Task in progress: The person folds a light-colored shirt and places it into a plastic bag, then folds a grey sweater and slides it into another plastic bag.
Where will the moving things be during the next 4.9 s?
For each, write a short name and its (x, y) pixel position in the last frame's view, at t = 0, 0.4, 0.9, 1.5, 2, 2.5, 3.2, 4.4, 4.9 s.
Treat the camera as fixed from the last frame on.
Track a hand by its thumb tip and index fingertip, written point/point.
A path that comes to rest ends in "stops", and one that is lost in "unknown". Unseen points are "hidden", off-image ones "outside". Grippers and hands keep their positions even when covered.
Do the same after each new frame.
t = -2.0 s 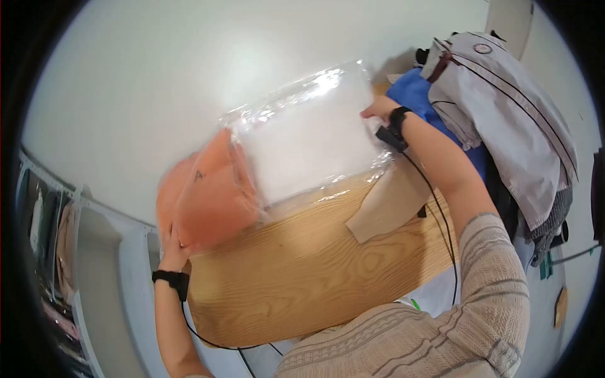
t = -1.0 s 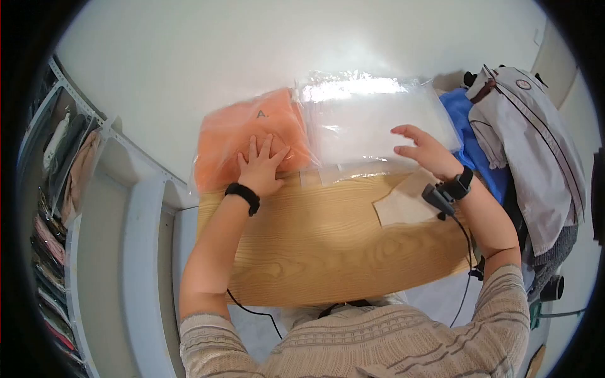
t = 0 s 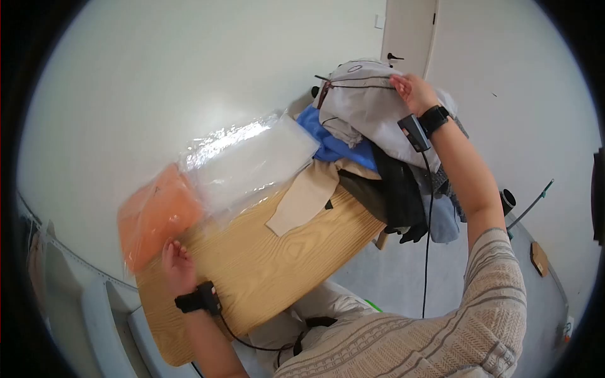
light grey shirt with brown trim: (371, 106) (233, 216) (231, 274) (234, 272) (239, 276) (266, 285) (256, 240) (247, 263) (248, 275)
beige garment: (304, 196) (304, 196) (304, 196) (330, 190) (367, 191) stops
left hand: (169, 247)/(170, 238) (196, 241)/(195, 231) (210, 256)/(208, 244) (210, 257)/(206, 245) (222, 245)/(220, 231) (229, 281)/(198, 248) (164, 282)/(154, 265) (260, 332)/(260, 311) (222, 356)/(211, 336)
right hand: (401, 74)/(396, 76) (236, 136)/(213, 143) (302, 224)/(296, 217) (355, 174)/(349, 181) (353, 244)/(350, 235) (284, 245)/(280, 245) (290, 143)/(280, 138) (336, 274)/(319, 266) (337, 277)/(327, 276)

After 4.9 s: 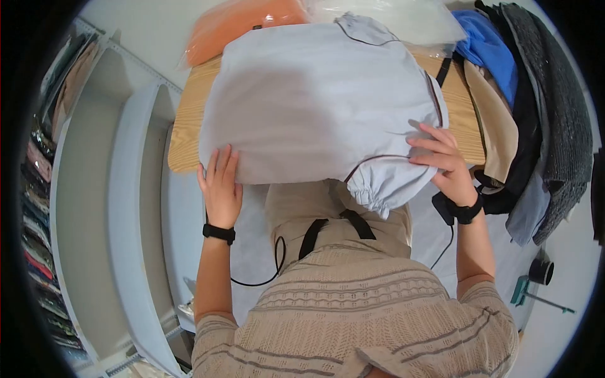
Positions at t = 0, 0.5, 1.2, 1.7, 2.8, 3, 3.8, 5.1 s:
light grey shirt with brown trim: (321, 109) (305, 109) (320, 98) (327, 86) (371, 94) (376, 95) (398, 83) (367, 80)
left hand: (233, 182)/(234, 152) (209, 176)/(207, 153) (208, 156)/(215, 143) (218, 128)/(219, 118) (371, 73)/(373, 54) (385, 70)/(393, 48) (372, 92)/(390, 91) (346, 92)/(354, 83)
right hand: (423, 169)/(414, 159) (440, 159)/(417, 144) (444, 148)/(435, 135) (439, 122)/(438, 106) (453, 135)/(451, 115) (452, 126)/(451, 120) (452, 128)/(459, 130) (413, 132)/(408, 117)

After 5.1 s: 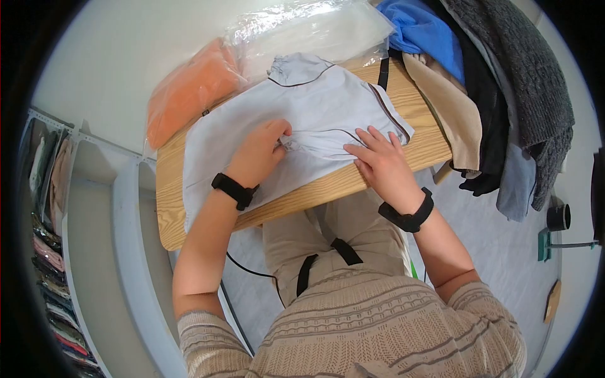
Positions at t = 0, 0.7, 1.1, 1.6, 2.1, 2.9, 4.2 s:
light grey shirt with brown trim: (298, 128) (292, 125) (278, 146) (251, 171) (279, 156) (285, 167) (321, 155)
left hand: (282, 147)/(286, 136) (295, 181)/(308, 151) (307, 225)/(315, 181) (187, 185)/(181, 150) (194, 168)/(196, 148) (186, 192)/(196, 187) (312, 119)/(305, 111)
right hand: (360, 161)/(350, 148) (359, 164)/(348, 147) (375, 197)/(365, 163) (326, 163)/(313, 150) (323, 89)/(338, 80) (367, 116)/(341, 112) (357, 94)/(356, 96)

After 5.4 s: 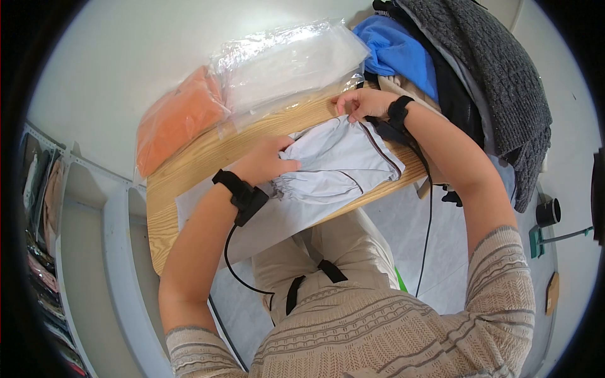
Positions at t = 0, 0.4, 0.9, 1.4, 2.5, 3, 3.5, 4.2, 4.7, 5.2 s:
light grey shirt with brown trim: (302, 181) (309, 186) (302, 180) (285, 198) (257, 202) (254, 206) (256, 210) (257, 209) (257, 212) (266, 210)
left hand: (298, 164)/(294, 154) (307, 174)/(306, 151) (283, 147)/(271, 154) (283, 149)/(273, 151) (186, 218)/(182, 200) (178, 222)/(178, 219) (188, 233)/(189, 231) (187, 234)/(188, 230) (186, 237)/(185, 231) (244, 220)/(249, 202)
right hand: (353, 127)/(344, 120) (353, 125)/(346, 125) (339, 125)/(346, 122) (286, 187)/(282, 153) (283, 199)/(278, 165) (280, 198)/(280, 174) (257, 188)/(260, 178) (264, 178)/(265, 175) (270, 190)/(278, 180) (275, 160)/(270, 132)

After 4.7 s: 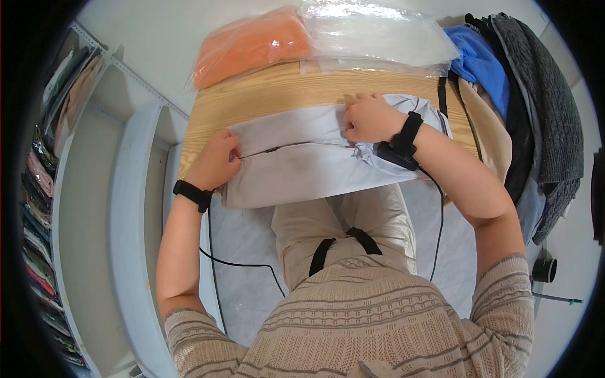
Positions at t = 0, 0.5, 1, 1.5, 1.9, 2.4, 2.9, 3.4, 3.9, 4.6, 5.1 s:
light grey shirt with brown trim: (326, 153) (341, 152) (327, 149) (325, 167) (334, 162) (416, 124) (435, 131) (419, 132) (406, 131) (397, 173) (391, 139)
left hand: (234, 157)/(237, 150) (311, 156)/(323, 140) (248, 184)/(247, 167) (220, 207)/(237, 202) (228, 189)/(236, 181) (413, 79)/(412, 60) (448, 91)/(443, 88) (385, 168)/(395, 140) (390, 180)/(399, 143) (339, 190)/(362, 170) (347, 149)/(346, 145)
right hand: (348, 135)/(355, 130) (375, 105)/(374, 81) (334, 165)/(335, 129) (340, 177)/(335, 155) (346, 175)/(339, 154) (378, 167)/(369, 144) (421, 127)/(399, 118) (464, 155)/(456, 135) (424, 186)/(410, 150) (449, 187)/(447, 169) (472, 118)/(475, 101)

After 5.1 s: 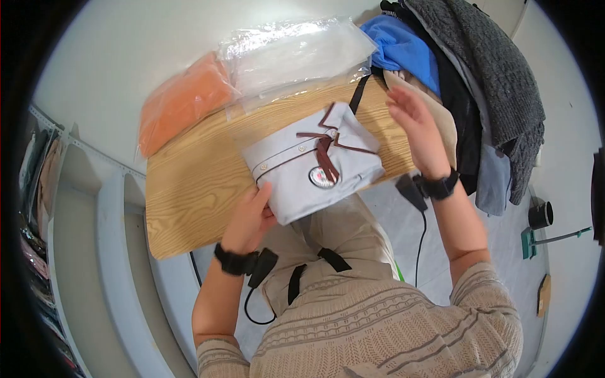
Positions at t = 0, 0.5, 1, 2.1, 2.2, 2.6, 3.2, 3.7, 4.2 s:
light grey shirt with brown trim: (314, 163) (313, 151) (362, 149) stops
single clear plastic bag: hidden hidden hidden (310, 45) (318, 43) (307, 54) (306, 49) (305, 42) (215, 58)
left hand: (271, 187)/(274, 181) (288, 232)/(305, 195) (279, 164)/(285, 132) (283, 57)/(278, 58) (288, 54)/(282, 53) (284, 86)/(288, 78) (290, 80)/(285, 77) (285, 44)/(271, 28) (132, 101)/(136, 41)
right hand: (391, 111)/(392, 91) (337, 205)/(322, 180) (385, 186)/(381, 163) (378, 179)/(378, 166) (377, 179)/(377, 166) (380, 180)/(380, 164) stops

